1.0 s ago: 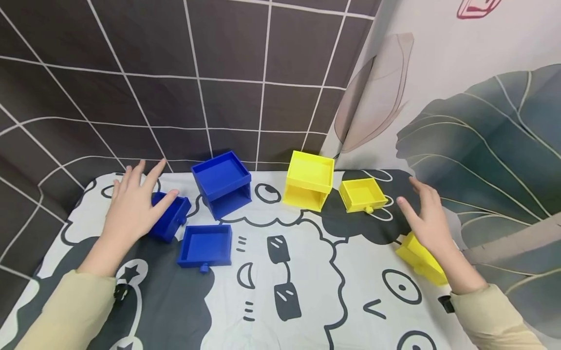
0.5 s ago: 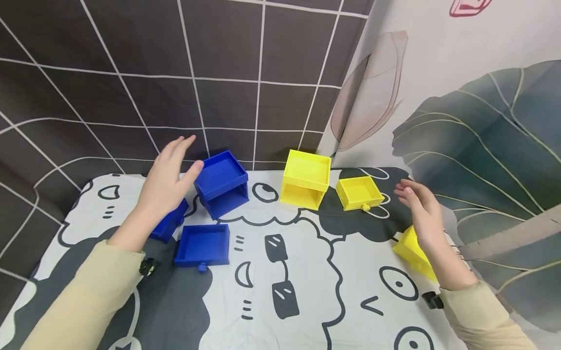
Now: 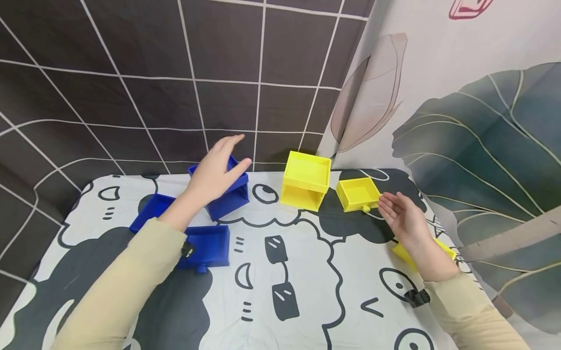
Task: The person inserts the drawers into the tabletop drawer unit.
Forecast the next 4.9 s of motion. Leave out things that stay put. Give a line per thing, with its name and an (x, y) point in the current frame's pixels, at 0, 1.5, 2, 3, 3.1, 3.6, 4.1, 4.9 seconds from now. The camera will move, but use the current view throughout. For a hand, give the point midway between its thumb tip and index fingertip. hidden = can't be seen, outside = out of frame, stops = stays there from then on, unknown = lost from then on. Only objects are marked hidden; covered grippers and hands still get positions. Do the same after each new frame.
yellow drawer with knob: (359, 193) (359, 193) (360, 193) (357, 192) (356, 192) (356, 198) (347, 210) (318, 214)
left hand: (249, 146) (294, 157) (297, 159) (291, 162) stops
right hand: (395, 190) (373, 206) (369, 204) (364, 202) (364, 202) (367, 209) (360, 224) (331, 229)

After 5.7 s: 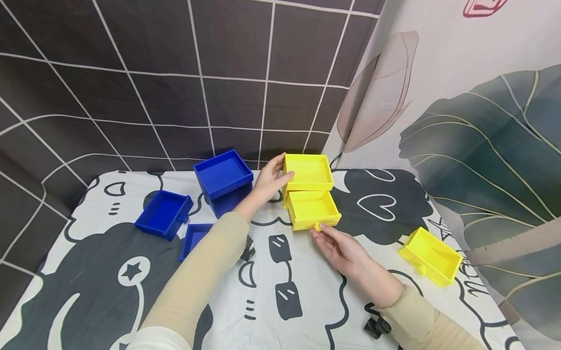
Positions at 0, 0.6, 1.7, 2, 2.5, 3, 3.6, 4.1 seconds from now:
yellow drawer with knob: (314, 210) (310, 207) (308, 199) (307, 197) stops
right hand: (323, 227) (318, 226) (313, 210) (312, 202) (312, 195) (321, 212) (361, 238) (383, 250)

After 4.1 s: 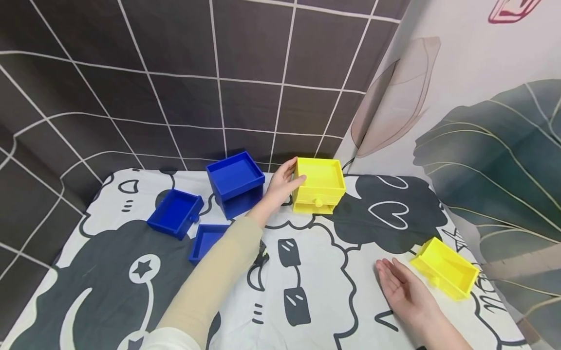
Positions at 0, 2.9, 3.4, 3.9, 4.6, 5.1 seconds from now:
yellow drawer with knob: (445, 268) (446, 266) (443, 265) (437, 263) (420, 258) (403, 254)
right hand: (395, 259) (445, 278) (445, 277) (441, 276) (425, 273) (408, 271)

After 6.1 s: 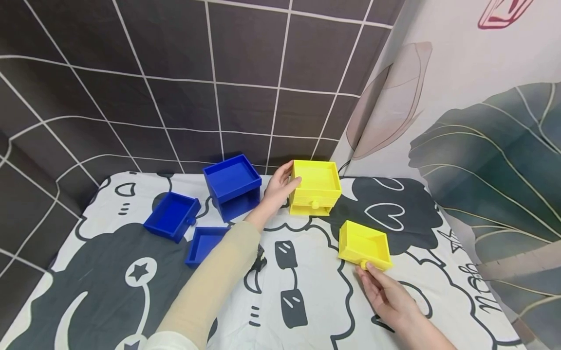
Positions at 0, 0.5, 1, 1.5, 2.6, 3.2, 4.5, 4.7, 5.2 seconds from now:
yellow drawer with knob: (365, 245) (350, 245) (336, 242) (323, 240) (321, 227) (321, 223) (321, 221) stops
right hand: (370, 265) (354, 263) (341, 262) (327, 259) (322, 244) (319, 241) (318, 236) (317, 234) (318, 229)

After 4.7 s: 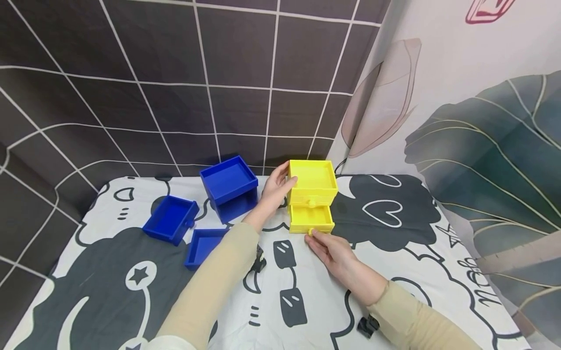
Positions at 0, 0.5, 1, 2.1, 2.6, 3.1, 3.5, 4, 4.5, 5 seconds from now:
yellow drawer with knob: (311, 218) (312, 215) (311, 212) (310, 209) (319, 206) stops
right hand: (315, 233) (315, 227) (314, 220) (313, 213) (314, 216) (315, 215) (312, 211) (305, 204) (289, 197) (274, 181)

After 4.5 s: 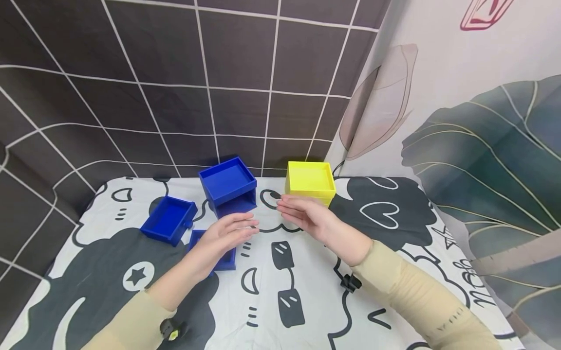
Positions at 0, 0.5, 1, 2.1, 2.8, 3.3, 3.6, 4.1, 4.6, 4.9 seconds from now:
blue drawer with knob: (213, 251) (213, 251) (213, 251) (213, 251) (213, 251) (211, 235) (211, 234) (209, 237) (209, 239) (213, 235)
left hand: (255, 223) (233, 248) (228, 275) (218, 279) (220, 274) (221, 272) (218, 273) (217, 277) (219, 274) (223, 268)
right hand: (287, 198) (272, 183) (264, 166) (250, 160) (242, 162) (241, 163) (243, 164) (249, 165) (257, 166) (259, 168)

